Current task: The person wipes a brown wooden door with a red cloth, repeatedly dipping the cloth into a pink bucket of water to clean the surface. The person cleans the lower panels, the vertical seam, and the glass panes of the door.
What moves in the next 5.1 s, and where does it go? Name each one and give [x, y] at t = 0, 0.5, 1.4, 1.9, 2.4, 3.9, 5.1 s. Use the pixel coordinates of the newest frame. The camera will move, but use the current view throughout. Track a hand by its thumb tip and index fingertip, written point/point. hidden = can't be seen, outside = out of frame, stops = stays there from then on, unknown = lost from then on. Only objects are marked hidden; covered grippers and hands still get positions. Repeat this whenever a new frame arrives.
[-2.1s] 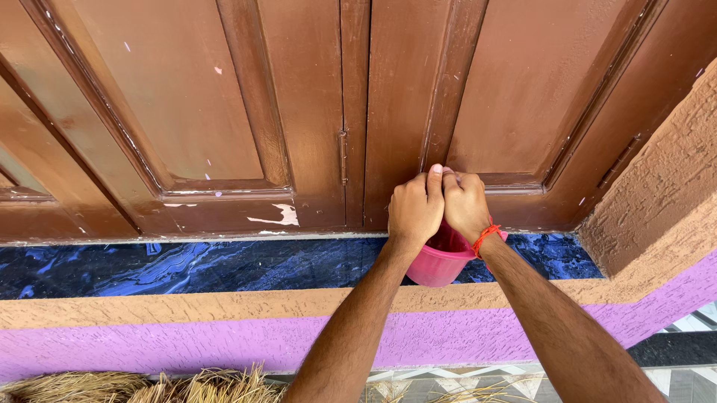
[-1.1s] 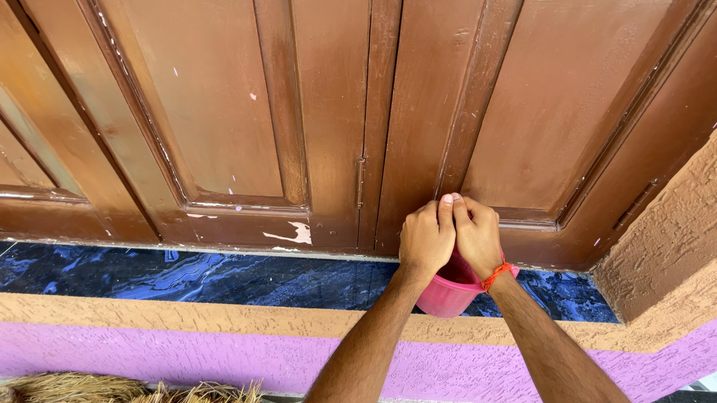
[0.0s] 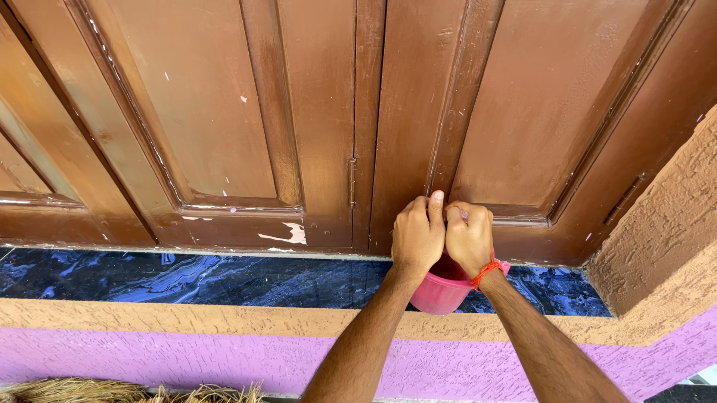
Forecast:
red cloth: hidden hidden [450, 206] [453, 224] [465, 209] hidden hidden
left hand: [438, 194]/[433, 211] [434, 194]/[429, 214] [431, 197]/[430, 196] [440, 207]/[436, 222] [441, 234]/[436, 185] [466, 209]/[441, 194] [459, 205]/[438, 193]
right hand: [456, 208]/[447, 217] [421, 269]/[424, 262] [444, 213]/[448, 189] [449, 200]/[442, 198] [486, 187]/[475, 187] [441, 202]/[440, 226] [442, 202]/[442, 223]

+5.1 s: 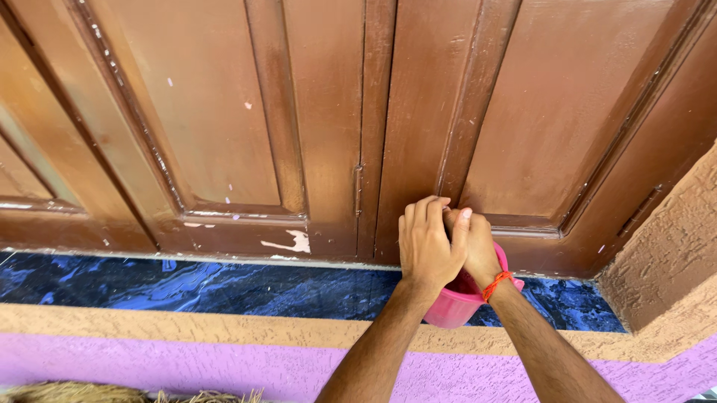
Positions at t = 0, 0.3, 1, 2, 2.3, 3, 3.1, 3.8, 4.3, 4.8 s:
red cloth: hidden [435, 215] [378, 217] [248, 225] [217, 255] [223, 224] [219, 222] [241, 236] [235, 251] [227, 240]
left hand: [467, 214]/[445, 200] [446, 216]/[433, 209] [368, 221]/[367, 222] [192, 230]/[173, 216] [175, 217]/[158, 199] [146, 231]/[133, 221] [148, 231]/[141, 219] [196, 210]/[207, 210] [193, 204]/[205, 206] [184, 199]/[194, 193]
right hand: [449, 209]/[449, 230] [445, 206]/[442, 214] [378, 229]/[381, 200] [289, 211]/[276, 219] [233, 240]/[239, 251] [259, 209]/[252, 207] [247, 200]/[238, 199] [246, 210]/[253, 178] [262, 217]/[262, 207] [239, 224]/[237, 226]

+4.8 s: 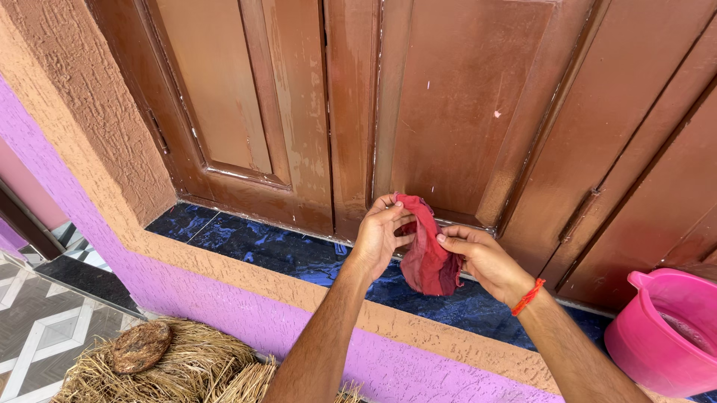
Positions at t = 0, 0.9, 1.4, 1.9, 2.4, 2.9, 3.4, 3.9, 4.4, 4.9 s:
red cloth: [426, 249] [439, 237] [440, 251] [448, 256] [420, 253] [421, 223] [380, 200] [387, 34] outside outside
left hand: [399, 202]/[403, 198] [421, 244]/[418, 205] [426, 216]/[425, 215] [439, 244]/[442, 236] [430, 225]/[424, 216] [420, 218]/[400, 194] [368, 173]/[381, 177] [357, 127]/[318, 94] [374, 46]/outside [361, 42]/outside
right hand: [442, 237]/[432, 237] [453, 233]/[455, 204] [470, 216]/[460, 222] [484, 217]/[473, 222] [438, 259]/[460, 209] [433, 236]/[424, 196] [376, 225]/[385, 173] [395, 61]/[389, 23] [394, 15]/outside outside

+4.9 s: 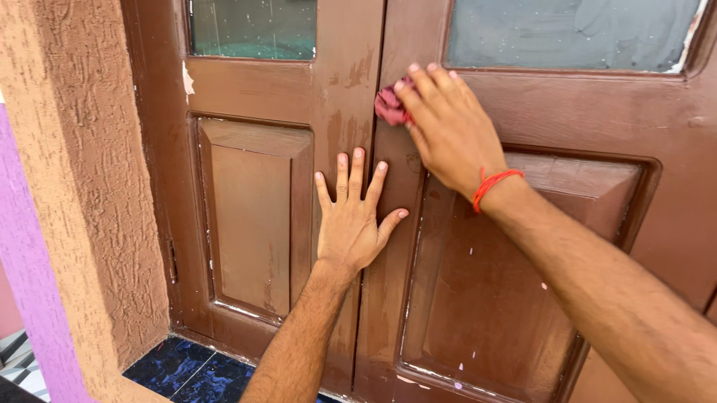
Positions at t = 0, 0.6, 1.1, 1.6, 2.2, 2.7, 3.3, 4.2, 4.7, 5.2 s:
red cloth: [394, 105] [373, 150] [362, 154] [398, 98] [390, 28] outside outside outside outside outside
left hand: [404, 212]/[381, 161] [397, 213]/[371, 165] [393, 214]/[369, 164] [413, 195]/[386, 141] [403, 55]/[358, 0] outside outside outside outside outside
right hand: [408, 122]/[403, 82] [405, 164]/[374, 134] [380, 185]/[366, 147] [424, 114]/[402, 81] [410, 33]/[388, 7] outside outside outside outside outside

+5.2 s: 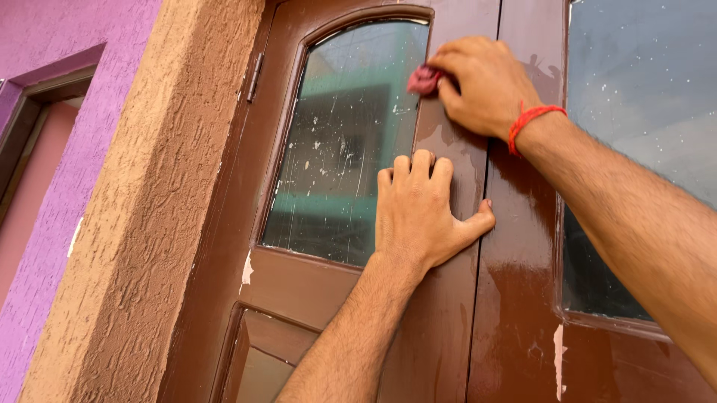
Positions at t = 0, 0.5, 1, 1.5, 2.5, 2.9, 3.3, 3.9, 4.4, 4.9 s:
red cloth: [426, 81] [409, 96] [408, 129] [404, 202] [411, 215] [396, 266] [403, 268] [399, 290] [382, 317] [380, 322]
left hand: [483, 209]/[444, 185] [479, 206]/[433, 129] [495, 219]/[434, 137] [460, 337]/[391, 244] [452, 379]/[385, 257] [447, 385]/[383, 263] [447, 388]/[384, 263] [435, 390]/[377, 269] [414, 398]/[359, 313] outside/[355, 342]
right hand: [446, 81]/[433, 65] [430, 99]/[418, 80] [433, 136]/[412, 111] [415, 209]/[409, 176] [439, 231]/[425, 189] [428, 289]/[407, 244] [433, 294]/[416, 249] [430, 320]/[417, 271] [408, 386]/[400, 305] [415, 354]/[392, 302]

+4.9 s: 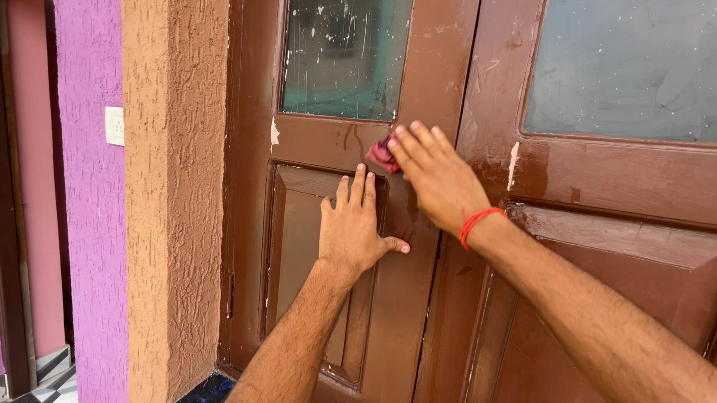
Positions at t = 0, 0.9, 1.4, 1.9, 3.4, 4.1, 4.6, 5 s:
red cloth: [384, 154] [381, 218] [401, 211] [407, 267] [375, 234] [407, 215] [371, 311] [365, 215]
left hand: [408, 252]/[365, 174] [405, 251]/[354, 179] [385, 282]/[363, 199] [380, 276]/[359, 199] [352, 288]/[357, 213] [372, 263]/[384, 203] [356, 276]/[363, 232] [341, 266]/[342, 206]
right hand: [412, 174]/[393, 138] [408, 233]/[372, 201] [443, 220]/[399, 196] [426, 272]/[408, 265] [387, 247]/[378, 221] [423, 228]/[420, 212] [386, 324]/[382, 309] [387, 223]/[372, 203]

